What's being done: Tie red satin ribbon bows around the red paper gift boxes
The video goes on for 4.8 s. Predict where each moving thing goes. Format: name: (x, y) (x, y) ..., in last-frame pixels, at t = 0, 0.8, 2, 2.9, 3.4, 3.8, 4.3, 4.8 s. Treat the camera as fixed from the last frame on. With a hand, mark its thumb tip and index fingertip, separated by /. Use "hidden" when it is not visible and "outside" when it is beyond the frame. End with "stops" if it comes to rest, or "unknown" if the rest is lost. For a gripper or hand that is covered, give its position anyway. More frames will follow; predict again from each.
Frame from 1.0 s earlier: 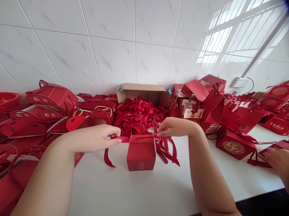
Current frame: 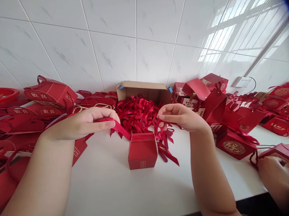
small red paper gift box: (143, 152) (137, 158) (136, 160) (134, 162) stops
red satin ribbon: (143, 137) (136, 142) (136, 143) (134, 144) (133, 145) stops
left hand: (118, 123)/(115, 131) (109, 104)/(115, 116) (121, 106)/(118, 102) (118, 103)/(115, 99) (117, 102)/(111, 101) (116, 103)/(109, 104) (120, 104)/(112, 106) (114, 101)/(107, 102)
right hand: (160, 117)/(160, 119) (162, 116)/(163, 119) (159, 106)/(160, 110) (162, 101)/(164, 105) (166, 99)/(167, 101) (167, 97)/(168, 101) (167, 97)/(167, 101) (169, 96)/(169, 101)

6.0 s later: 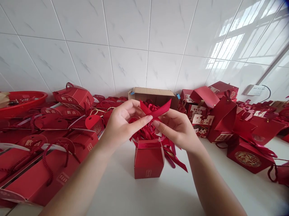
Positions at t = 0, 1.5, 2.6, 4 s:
small red paper gift box: (149, 159) (149, 159) (149, 166) (152, 161)
red satin ribbon: (153, 118) (148, 125) (151, 133) (151, 146)
left hand: (153, 117)/(148, 113) (149, 114)/(146, 118) (131, 130)/(122, 133) (148, 151)/(145, 141)
right hand: (155, 123)/(150, 118) (161, 119)/(150, 123) (177, 129)/(174, 131) (156, 160)/(151, 137)

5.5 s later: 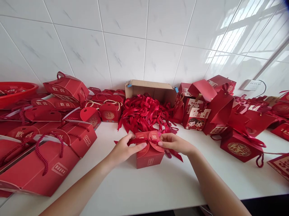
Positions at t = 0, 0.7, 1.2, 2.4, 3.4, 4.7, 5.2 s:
red satin ribbon: (148, 141) (149, 142) (149, 140) (147, 138) (147, 132) (146, 139) (146, 137)
left hand: (147, 142)/(143, 139) (140, 139)/(132, 145) (137, 139)/(132, 139) (140, 136)/(136, 139) (149, 123)/(145, 125) (140, 138)/(142, 140) (145, 136)/(144, 136)
right hand: (158, 144)/(164, 146) (161, 141)/(169, 145) (166, 136)/(165, 140) (151, 137)/(150, 138) (149, 137)/(151, 146) (149, 140)/(147, 140) (147, 138)/(147, 147)

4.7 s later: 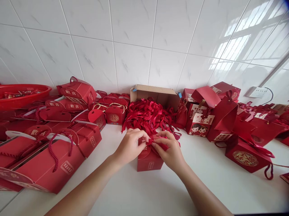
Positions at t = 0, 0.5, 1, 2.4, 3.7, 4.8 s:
small red paper gift box: (150, 155) (150, 157) (148, 157) (147, 159) stops
red satin ribbon: (150, 142) (150, 140) (151, 142) (146, 146) (146, 148) (145, 148)
left hand: (144, 141)/(146, 143) (149, 139)/(148, 139) (149, 142)/(148, 144) (141, 141)/(144, 145) (146, 141)/(145, 147) (141, 147)/(139, 147)
right hand: (153, 143)/(151, 143) (151, 141)/(151, 151) (153, 139)/(153, 151) (159, 146)/(144, 153) (156, 145)/(145, 155) (155, 145)/(145, 155)

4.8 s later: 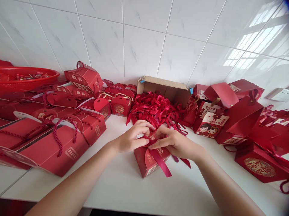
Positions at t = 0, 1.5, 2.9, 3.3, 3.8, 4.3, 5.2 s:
small red paper gift box: (150, 155) (152, 157) (152, 157) (153, 157) (152, 157) (152, 158) (155, 161)
red satin ribbon: (150, 143) (156, 141) (156, 141) (156, 141) (157, 142) (158, 142) (156, 145)
left hand: (146, 141)/(144, 141) (157, 140)/(143, 140) (159, 141)/(144, 141) (158, 141)/(143, 141) (159, 145)/(149, 142) (160, 144)/(148, 142) (158, 141)/(147, 146)
right hand: (161, 141)/(149, 150) (167, 150)/(177, 157) (166, 139)/(161, 138) (166, 138)/(158, 139) (169, 138)/(163, 137) (162, 137)/(179, 142) (162, 143)/(158, 142)

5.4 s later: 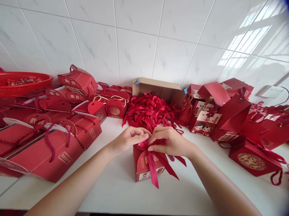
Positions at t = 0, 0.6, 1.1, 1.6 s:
left hand: (150, 136)/(143, 146) (148, 136)/(139, 143) (148, 138)/(139, 145) (144, 125)/(143, 135)

